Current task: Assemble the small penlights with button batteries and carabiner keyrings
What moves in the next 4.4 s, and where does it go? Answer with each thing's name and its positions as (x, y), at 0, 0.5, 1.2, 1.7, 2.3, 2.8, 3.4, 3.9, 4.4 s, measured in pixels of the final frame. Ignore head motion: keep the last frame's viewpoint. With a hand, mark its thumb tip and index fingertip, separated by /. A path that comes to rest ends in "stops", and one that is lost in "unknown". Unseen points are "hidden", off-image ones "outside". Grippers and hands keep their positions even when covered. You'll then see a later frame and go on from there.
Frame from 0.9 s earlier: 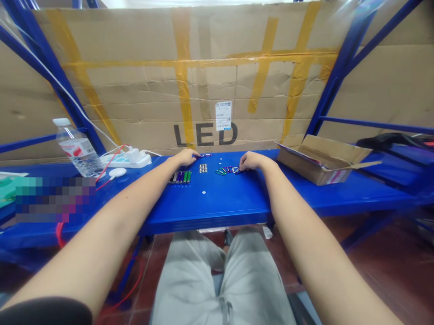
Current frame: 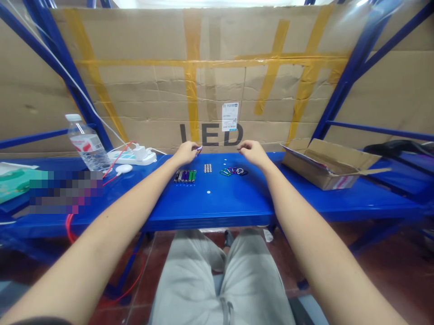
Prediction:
purple penlight body: (198, 150) (215, 151) (217, 154) (209, 157) hidden hidden hidden hidden (178, 167)
purple penlight end cap: (201, 147) (221, 153) (221, 154) (221, 153) (220, 160) (219, 160) (219, 161) (223, 156) (219, 162)
left hand: (197, 151)/(200, 150) (220, 154)/(220, 153) (218, 153)/(217, 158) (210, 155)/(211, 157) (190, 165)/(194, 167) (190, 165)/(194, 167) (185, 165)/(190, 168) (184, 161)/(189, 160) (180, 166)/(181, 164)
right hand: (240, 151)/(236, 150) (220, 156)/(224, 156) (217, 154)/(223, 153) (219, 153)/(222, 153) (220, 161)/(221, 160) (220, 162)/(221, 161) (220, 162)/(221, 162) (223, 157)/(226, 157) (219, 162)/(220, 164)

